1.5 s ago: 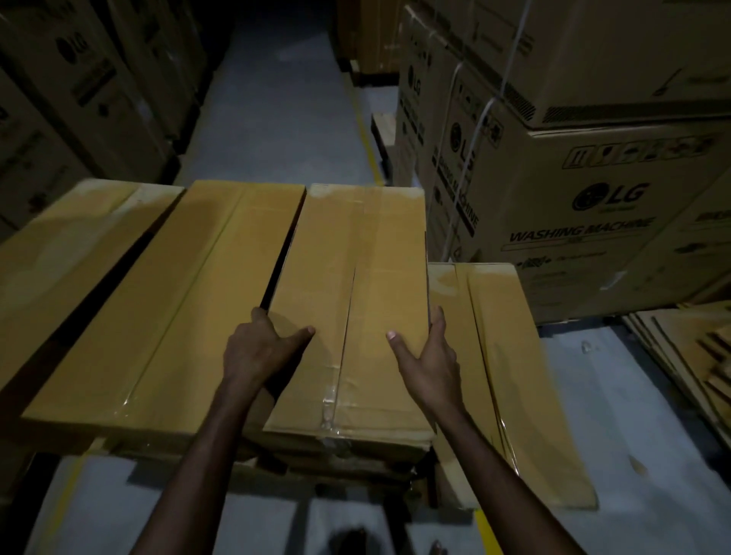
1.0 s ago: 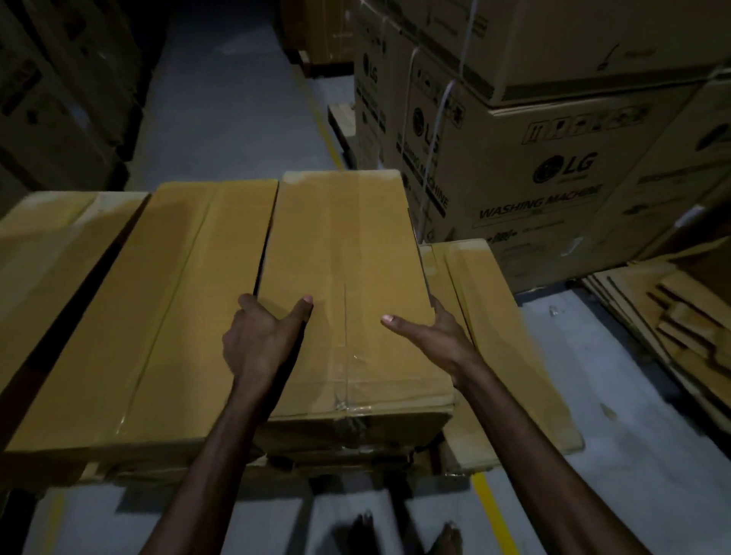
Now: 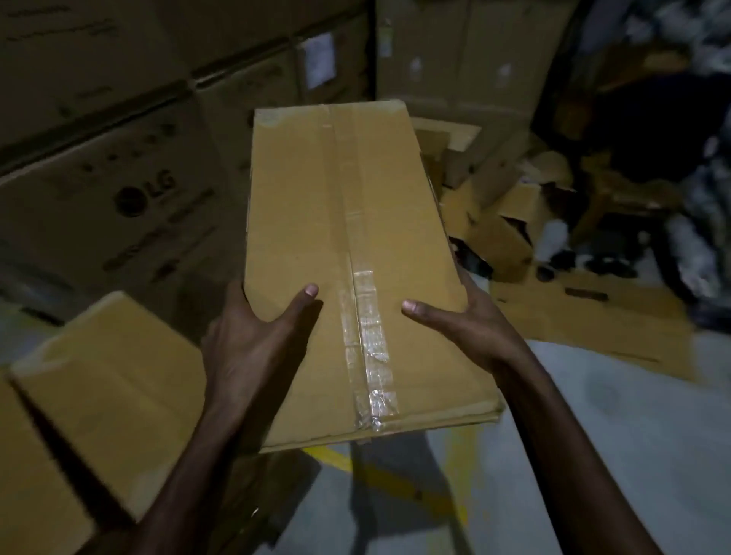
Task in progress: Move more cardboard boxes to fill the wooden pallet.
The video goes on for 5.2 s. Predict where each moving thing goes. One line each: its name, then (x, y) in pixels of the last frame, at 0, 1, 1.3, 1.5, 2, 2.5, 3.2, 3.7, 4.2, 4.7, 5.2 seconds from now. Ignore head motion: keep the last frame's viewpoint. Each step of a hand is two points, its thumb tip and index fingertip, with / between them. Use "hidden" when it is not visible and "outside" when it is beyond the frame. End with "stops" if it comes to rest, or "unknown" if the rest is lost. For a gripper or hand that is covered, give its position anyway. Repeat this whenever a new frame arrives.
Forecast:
cardboard box with clear tape: (352, 272) outside outside outside hidden hidden hidden hidden hidden hidden hidden
left hand: (309, 279)/(254, 266) outside outside outside unknown
right hand: (405, 303)/(431, 255) outside outside outside unknown

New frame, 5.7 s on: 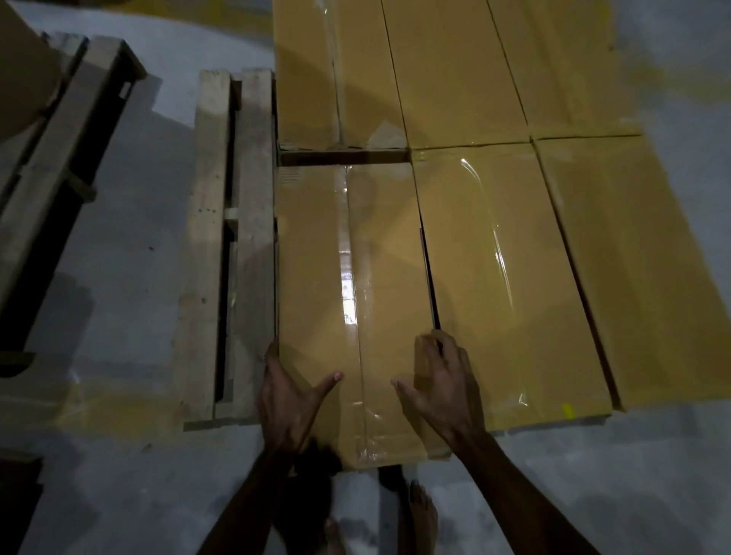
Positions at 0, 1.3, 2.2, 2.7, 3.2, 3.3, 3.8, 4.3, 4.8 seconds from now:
cardboard box with clear tape: (356, 311) (353, 297) (335, 277) (335, 277) (335, 277) (335, 277) (335, 277) hidden hidden
left hand: (343, 373)/(277, 340) (348, 452)/(293, 356) outside/(292, 478) unknown
right hand: (391, 380)/(424, 338) (442, 445)/(445, 359) outside/(562, 444) unknown

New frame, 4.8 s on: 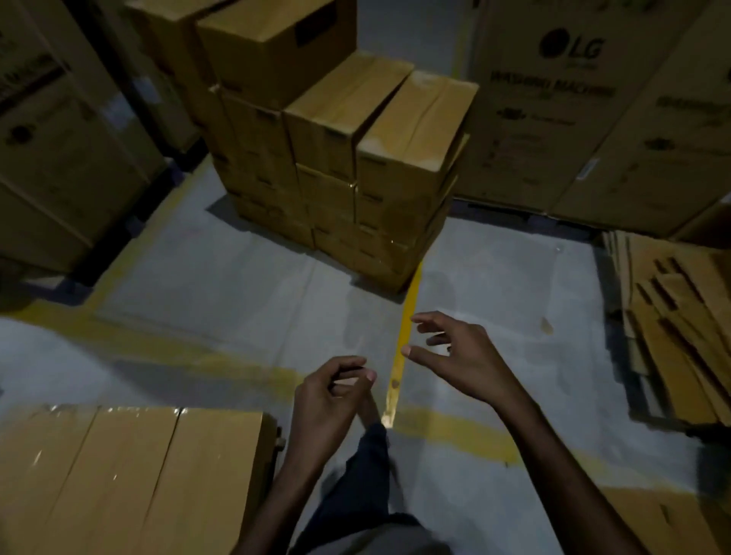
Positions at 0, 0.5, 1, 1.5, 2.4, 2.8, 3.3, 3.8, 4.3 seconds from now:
cardboard box with yellowish tape: (343, 112) (343, 112) (343, 112) (343, 112) (357, 118) (359, 88) (374, 25) (314, 32) (125, 88)
left hand: (369, 373)/(367, 362) (365, 163)/(362, 164) (379, 110)/(373, 112) (349, 97)/(345, 98) (335, 73)/(312, 79) (336, 36)/(315, 44) outside outside/(287, 20) (117, 66)/(89, 100)
right hand: (402, 350)/(411, 318) (375, 142)/(385, 139) (399, 110)/(409, 110) (355, 93)/(368, 99) (365, 96)/(383, 111) (367, 58)/(378, 65) (390, 5)/(413, 8) (376, 12)/outside (202, 41)/(201, 25)

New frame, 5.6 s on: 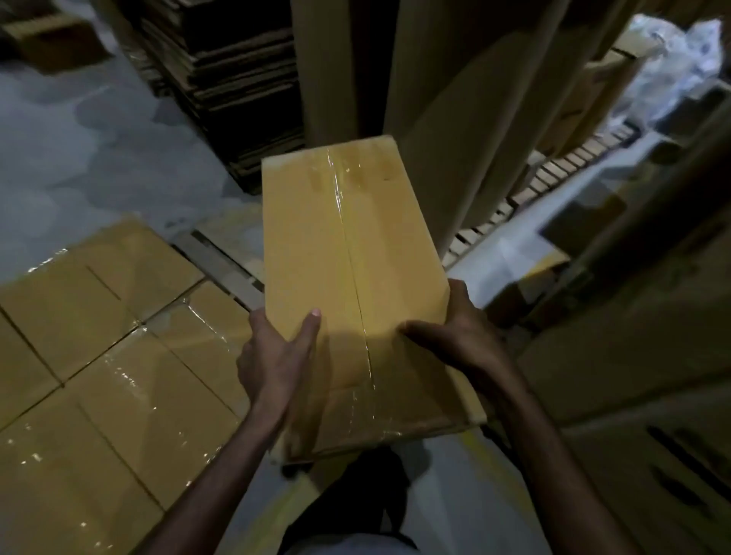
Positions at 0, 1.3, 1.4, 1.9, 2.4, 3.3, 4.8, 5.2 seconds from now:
cardboard box with yellowish tape: (356, 292) (296, 246) (291, 255) (283, 279) (281, 282) (282, 284) (280, 286) (279, 264)
left hand: (311, 307)/(270, 309) (291, 267)/(276, 290) (288, 274)/(274, 300) (287, 305)/(270, 325) (286, 307)/(265, 324) (314, 340)/(277, 331) (311, 346)/(278, 332) (305, 295)/(274, 300)
right hand: (399, 320)/(433, 281) (326, 266)/(325, 247) (322, 274)/(321, 255) (310, 292)/(316, 276) (307, 296)/(314, 278) (309, 294)/(311, 274) (311, 296)/(312, 276) (298, 274)/(299, 261)

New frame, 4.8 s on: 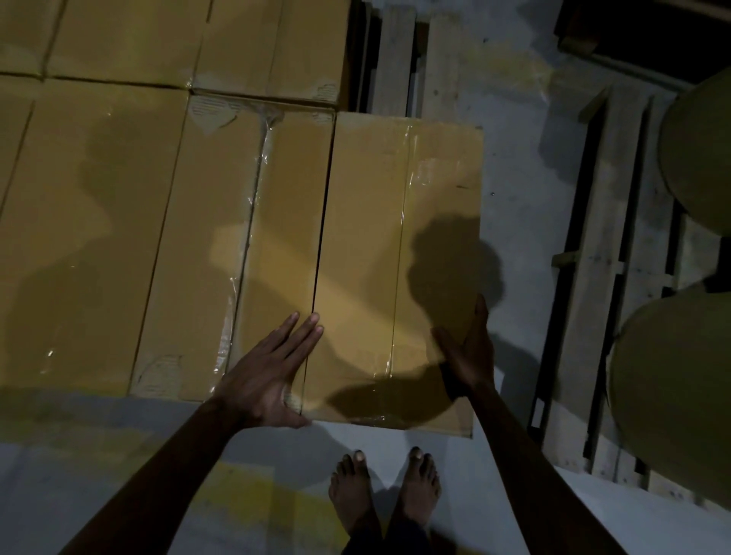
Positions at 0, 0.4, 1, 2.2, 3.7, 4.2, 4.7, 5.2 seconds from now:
cardboard box with yellowish tape: (397, 269) (407, 258) stops
left hand: (319, 424)/(316, 326) (378, 416)/(331, 306) unknown
right hand: (432, 326)/(477, 293) (442, 314)/(485, 278) unknown

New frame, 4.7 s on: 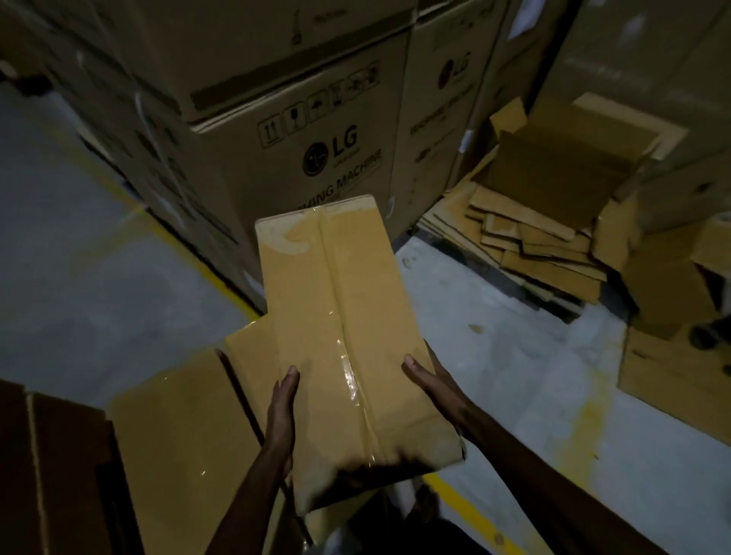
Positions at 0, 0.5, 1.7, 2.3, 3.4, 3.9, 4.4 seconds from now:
cardboard box with scuffed pale corners: (346, 349) (586, 384) hidden hidden hidden hidden hidden
left hand: (296, 368)/(294, 363) (473, 362)/(453, 352) outside unknown
right hand: (405, 355)/(413, 338) (611, 419)/(614, 396) outside unknown

